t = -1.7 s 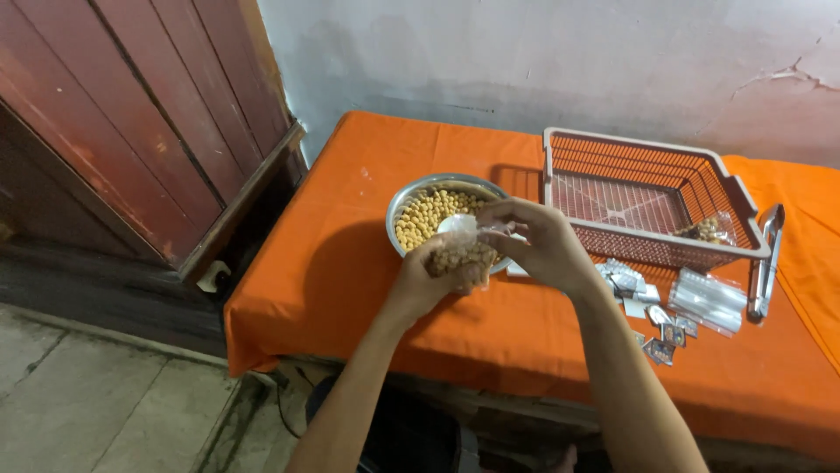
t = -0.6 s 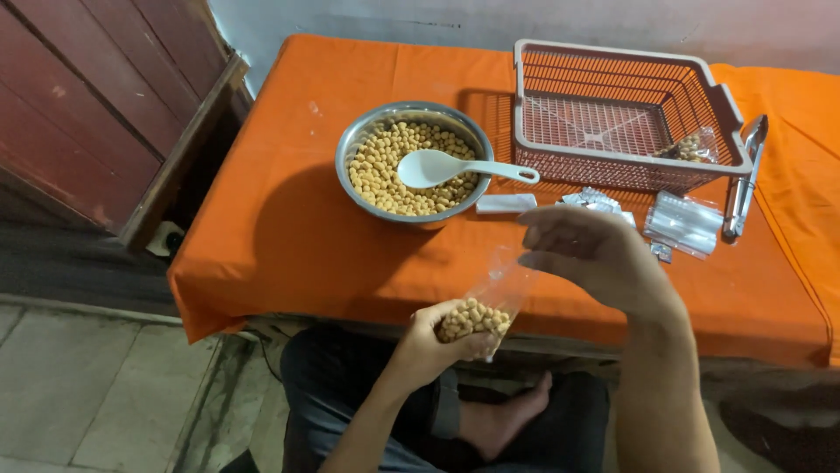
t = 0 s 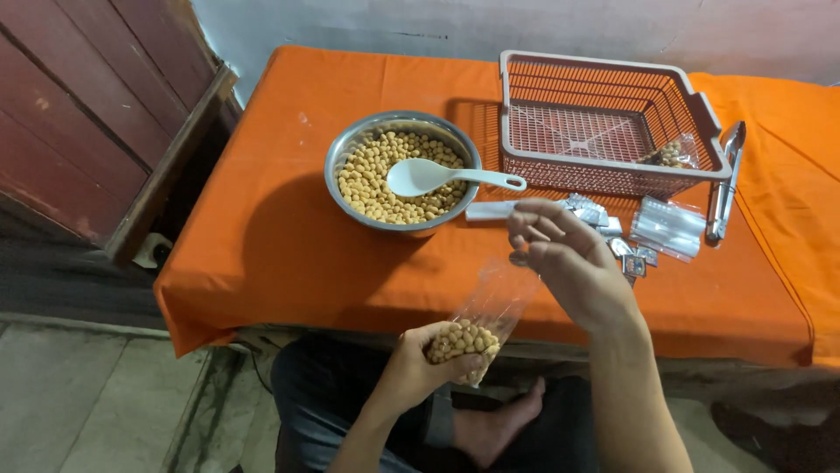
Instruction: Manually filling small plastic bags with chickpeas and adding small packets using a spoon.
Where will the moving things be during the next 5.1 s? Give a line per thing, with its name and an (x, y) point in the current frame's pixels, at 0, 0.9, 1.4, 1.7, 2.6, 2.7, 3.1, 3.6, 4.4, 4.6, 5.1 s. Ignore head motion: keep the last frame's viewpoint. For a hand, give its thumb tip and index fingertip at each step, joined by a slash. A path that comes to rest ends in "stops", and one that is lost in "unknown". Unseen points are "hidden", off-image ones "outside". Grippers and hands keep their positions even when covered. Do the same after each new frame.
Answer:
clear plastic bag of chickpeas: (470, 334) (460, 339) (455, 333) (457, 335) (468, 337) (478, 323) (480, 264) (481, 269) (474, 256) (477, 260) (483, 258)
left hand: (480, 365)/(474, 341) (467, 371)/(465, 347) (464, 359)/(468, 333) (471, 363)/(471, 331) (481, 372)/(476, 325) (486, 344)/(475, 303) (465, 255)/(464, 256) (463, 249)/(462, 250) (470, 259)/(454, 240) (465, 264)/(440, 237) (480, 293)/(485, 243)
right hand: (536, 250)/(520, 208) (510, 316)/(495, 274) (532, 281)/(560, 207) (463, 412)/(454, 321) (495, 331)/(507, 283) (501, 325)/(504, 285) (494, 258)/(494, 260) (476, 295)/(512, 232) (477, 263)/(501, 210) (498, 269)/(498, 221) (509, 266)/(500, 243)

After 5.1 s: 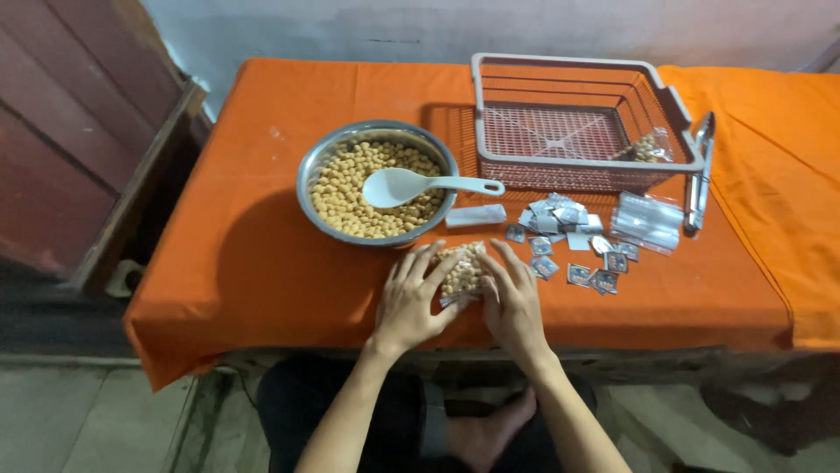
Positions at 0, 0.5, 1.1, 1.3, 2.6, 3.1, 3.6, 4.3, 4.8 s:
small square printed sticker: (579, 275) (579, 275) (579, 275) (578, 274) (480, 364) (481, 364) (473, 358) (481, 359) (591, 342)
white sticker backing paper: hidden hidden hidden hidden hidden hidden hidden (473, 364) (576, 303)
left hand: (461, 306)/(463, 254) (465, 295)/(450, 251) (461, 292)/(449, 252) (459, 293)/(447, 254) (465, 371)/(472, 363) (466, 372)/(473, 364) (461, 368)/(468, 363) (467, 368)/(470, 368) (531, 280)/(528, 279)
right hand: (489, 277)/(477, 255) (549, 270)/(560, 263) (582, 274)/(591, 260) (570, 278)/(579, 265) (488, 374)/(493, 344) (486, 377)/(491, 346) (474, 373)/(489, 352) (495, 370)/(489, 369) (608, 357)/(597, 342)

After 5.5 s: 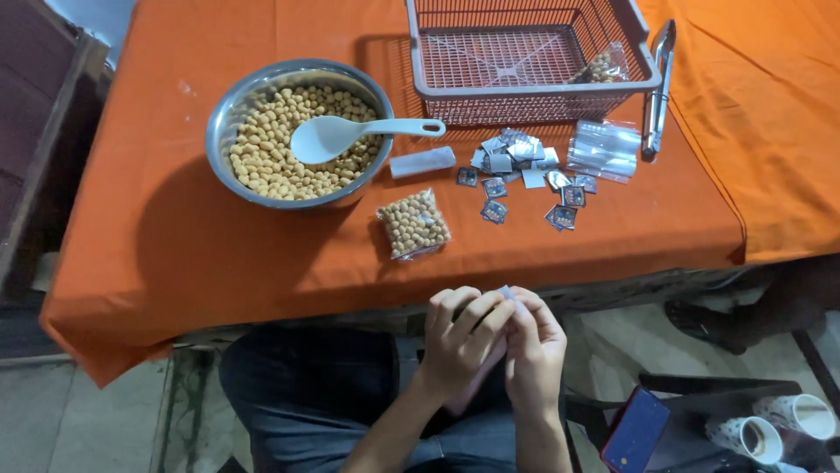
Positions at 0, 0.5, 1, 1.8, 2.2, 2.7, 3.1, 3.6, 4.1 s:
clear plastic bag of chickpeas: (413, 225) (413, 225) (409, 228) (411, 236) (414, 237) (418, 248) (423, 251) (585, 49) (581, 82)
small square printed sticker: (507, 293) (448, 296) (406, 232) (397, 239) (405, 239) (408, 248) (413, 253) hidden hidden
left hand: (512, 327)/(512, 302) (446, 308)/(436, 286) (383, 247)/(379, 221) (382, 253)/(386, 233) (413, 272)/(381, 221) (412, 280)/(384, 219) (415, 281)/(386, 222) (422, 286)/(387, 230) (427, 288)/(391, 231)
right hand: (519, 309)/(511, 296) (464, 312)/(460, 290) (413, 233)/(420, 232) (407, 235)/(411, 215) (434, 220)/(415, 198) (411, 251)/(392, 194) (413, 265)/(388, 198) (597, 46)/outside (564, 95)/(576, 83)

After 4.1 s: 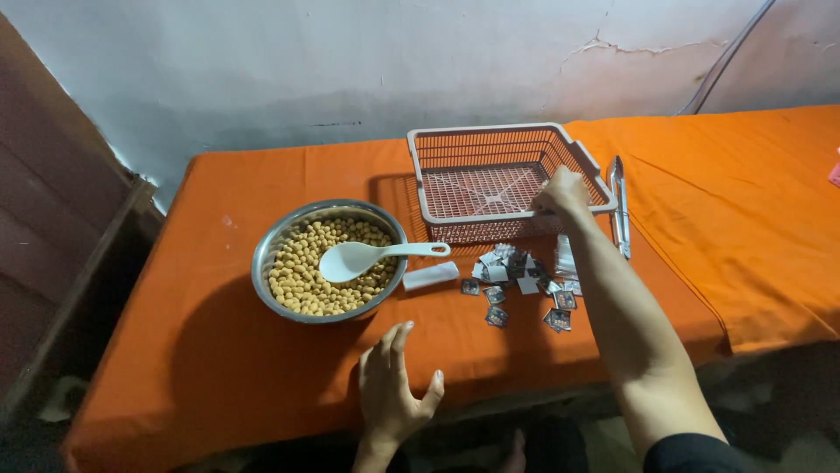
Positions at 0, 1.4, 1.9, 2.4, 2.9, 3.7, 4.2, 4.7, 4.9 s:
empty clear plastic bag: hidden (583, 259) (597, 253) (434, 392) (414, 366) (394, 331) (398, 335) (405, 332) (380, 329)
left hand: (439, 374)/(407, 323) (433, 371)/(409, 324) (430, 379)/(405, 332) (426, 391)/(413, 355) (385, 368)/(377, 361) (345, 347)/(345, 350) (358, 343)/(354, 342) (374, 332)/(372, 336) (380, 330)/(374, 332)
right hand: (537, 210)/(544, 201) (583, 277)/(585, 273) (612, 258)/(612, 256) (454, 379)/(449, 371) (443, 339)/(450, 306) (440, 294)/(435, 296) (420, 307)/(425, 292) (374, 355)/(374, 330) (385, 325)/(382, 318)

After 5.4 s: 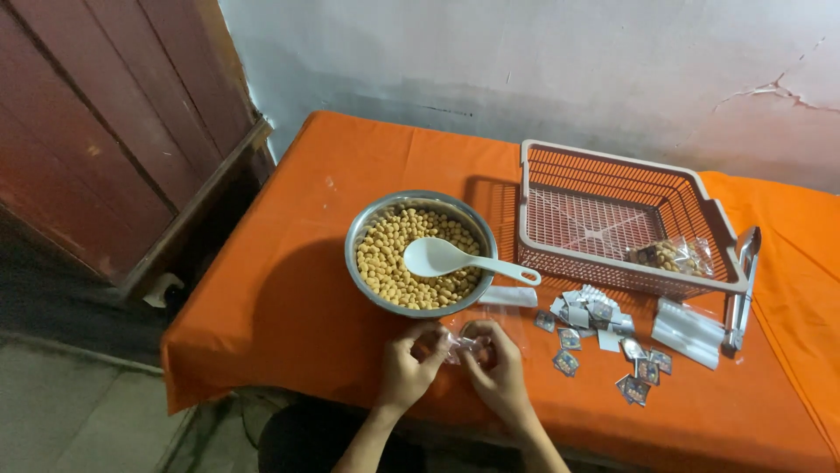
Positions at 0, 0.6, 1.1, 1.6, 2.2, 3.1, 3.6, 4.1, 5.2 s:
empty clear plastic bag: (466, 342) (473, 335) (489, 344) (485, 349) (479, 343) (509, 328) (489, 350) (484, 343) (484, 341)
left hand: (450, 342)/(447, 330) (463, 347)/(463, 336) (510, 394)/(469, 324) (486, 364)/(480, 312) (481, 369)/(480, 347) (473, 352)/(475, 332) (470, 353)/(480, 350) (476, 363)/(473, 343) (487, 367)/(471, 333)
right hand: (461, 354)/(464, 334) (477, 338)/(482, 322) (500, 339)/(498, 319) (511, 340)/(510, 307) (495, 360)/(510, 332) (495, 354)/(496, 328) (498, 377)/(498, 327) (491, 368)/(520, 341) (493, 373)/(506, 357)

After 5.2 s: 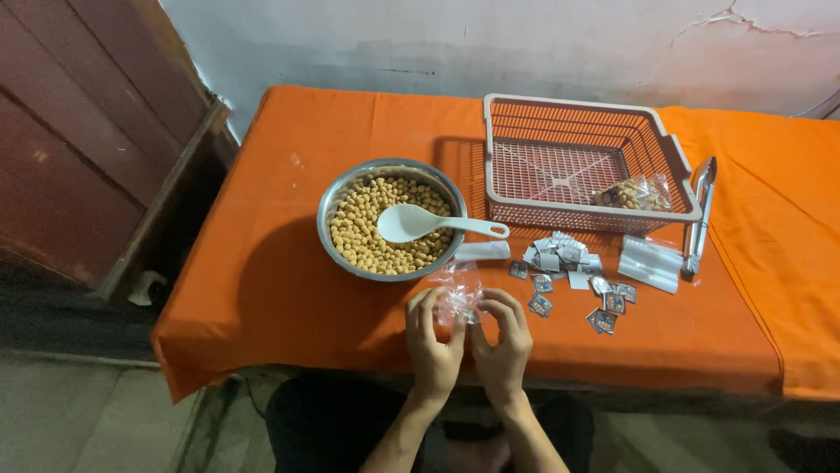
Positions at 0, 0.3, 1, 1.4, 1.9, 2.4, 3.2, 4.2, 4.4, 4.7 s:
empty clear plastic bag: (458, 294) (460, 295) (454, 303) (456, 303) (459, 306) (459, 301) (466, 310) (461, 310) stops
left hand: (463, 317)/(445, 288) (453, 324)/(447, 295) (450, 319)/(442, 298) (451, 321)/(445, 311) (457, 323)/(444, 290) (455, 327)/(444, 301) (446, 310)/(446, 297) (448, 314)/(450, 299) (443, 316)/(448, 298) (442, 311)/(445, 294)
right hand: (470, 323)/(479, 306) (480, 319)/(486, 308) (477, 321)/(477, 297) (472, 330)/(483, 318) (475, 319)/(478, 298) stops

